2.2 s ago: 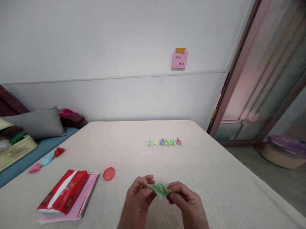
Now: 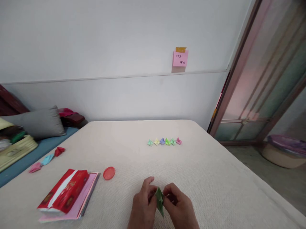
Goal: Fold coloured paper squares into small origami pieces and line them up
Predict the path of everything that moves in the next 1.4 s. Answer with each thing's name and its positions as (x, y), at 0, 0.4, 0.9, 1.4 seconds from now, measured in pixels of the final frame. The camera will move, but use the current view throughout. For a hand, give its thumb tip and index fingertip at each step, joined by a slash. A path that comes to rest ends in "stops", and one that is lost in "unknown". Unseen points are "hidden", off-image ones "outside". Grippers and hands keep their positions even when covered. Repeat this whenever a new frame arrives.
green origami paper piece: (160, 200) (158, 202) (158, 193) (158, 197)
right hand: (162, 194)/(165, 199) (163, 199)/(162, 197) (161, 197)/(158, 197) (164, 196)/(160, 200)

